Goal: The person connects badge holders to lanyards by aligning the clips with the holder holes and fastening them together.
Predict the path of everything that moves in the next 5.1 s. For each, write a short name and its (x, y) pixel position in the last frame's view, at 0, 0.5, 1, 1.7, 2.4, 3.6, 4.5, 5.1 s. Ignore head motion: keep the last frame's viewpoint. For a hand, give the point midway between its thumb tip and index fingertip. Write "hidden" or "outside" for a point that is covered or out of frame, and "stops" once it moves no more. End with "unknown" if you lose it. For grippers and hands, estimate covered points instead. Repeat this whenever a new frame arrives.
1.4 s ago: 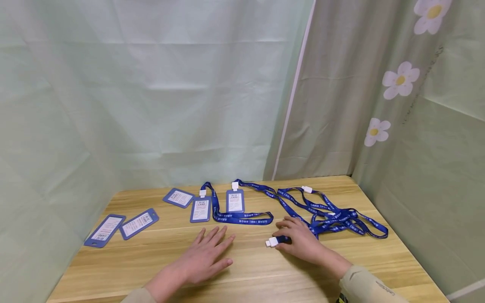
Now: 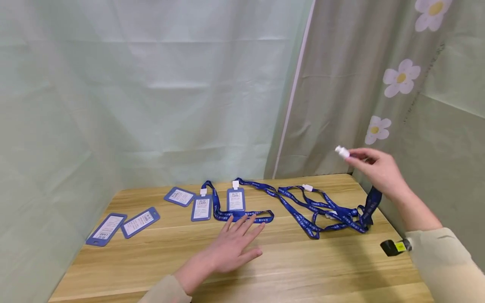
blue lanyard with white clip: (369, 209) (364, 243) (341, 242) (336, 242) stops
blue badge holder with white card: (140, 223) (140, 223) (140, 223) (140, 223) (141, 222) (164, 233) (191, 242) (206, 244)
left hand: (255, 237) (241, 248) unknown
right hand: (338, 159) (286, 240) (267, 245) (262, 246) stops

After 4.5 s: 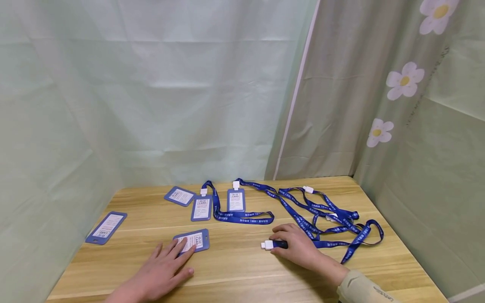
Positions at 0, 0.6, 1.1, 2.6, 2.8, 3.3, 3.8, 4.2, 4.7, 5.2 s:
blue badge holder with white card: (191, 242) (206, 245) (222, 246) (234, 247) (235, 247) (237, 249) stops
left hand: (187, 260) (202, 263) (219, 263) (215, 248) stops

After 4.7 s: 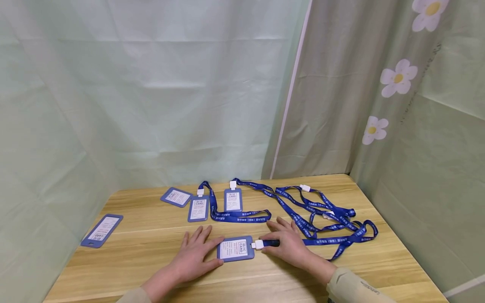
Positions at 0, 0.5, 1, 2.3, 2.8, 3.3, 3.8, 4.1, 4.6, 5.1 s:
blue lanyard with white clip: (330, 241) (330, 241) (329, 241) hidden (329, 241) (329, 241) (329, 241) (329, 241) (323, 242) (303, 246)
blue badge holder with white card: (236, 249) (235, 250) (235, 251) (235, 251) (235, 251) (235, 251) (235, 251) (235, 251) (230, 252) (202, 253)

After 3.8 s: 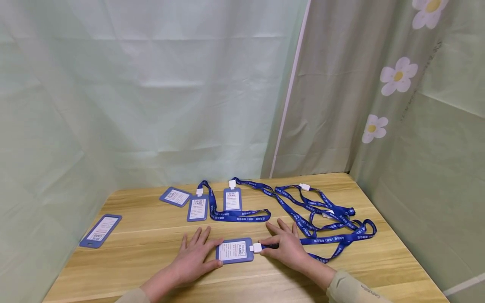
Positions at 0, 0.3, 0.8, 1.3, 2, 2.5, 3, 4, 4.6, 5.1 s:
blue lanyard with white clip: (328, 240) (328, 240) (323, 241) (303, 245) (256, 245) (232, 234) (233, 236) (194, 234) (183, 233) (180, 232)
blue badge holder with white card: (234, 251) (234, 251) (230, 252) (202, 253) (166, 247) (152, 243) (153, 245) (134, 239) (131, 236) (130, 229)
left hand: (215, 252) (215, 252) (209, 252) (183, 254) (145, 251) (132, 253) (137, 260) (129, 257) (130, 251) (131, 245)
right hand: (252, 248) (252, 248) (253, 249) (254, 249) (254, 249) (256, 248) (261, 259) (229, 274) (215, 276) (206, 274)

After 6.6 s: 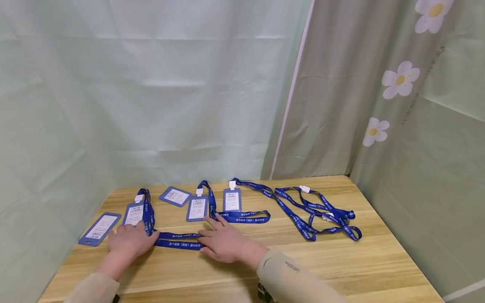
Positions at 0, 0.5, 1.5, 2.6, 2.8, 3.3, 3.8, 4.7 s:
blue lanyard with white clip: (330, 206) (330, 206) (330, 206) (329, 217) (328, 219) (341, 223) (345, 227) (344, 219)
left hand: (141, 229) (140, 223) (180, 213) (272, 253) unknown
right hand: (189, 247) (195, 237) (265, 228) (299, 191) (301, 193) (322, 197) (334, 208) (342, 177)

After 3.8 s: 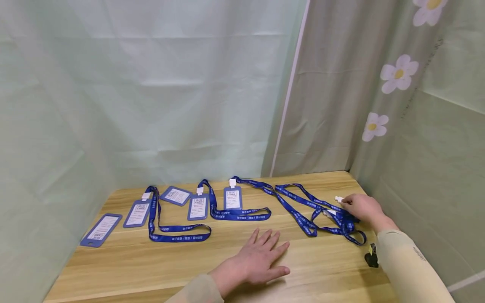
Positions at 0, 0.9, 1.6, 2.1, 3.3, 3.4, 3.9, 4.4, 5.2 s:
blue lanyard with white clip: (346, 223) (345, 214) (351, 227) (332, 235) (314, 247) stops
right hand: (335, 204) (342, 173) (311, 202) (275, 247) (259, 272) stops

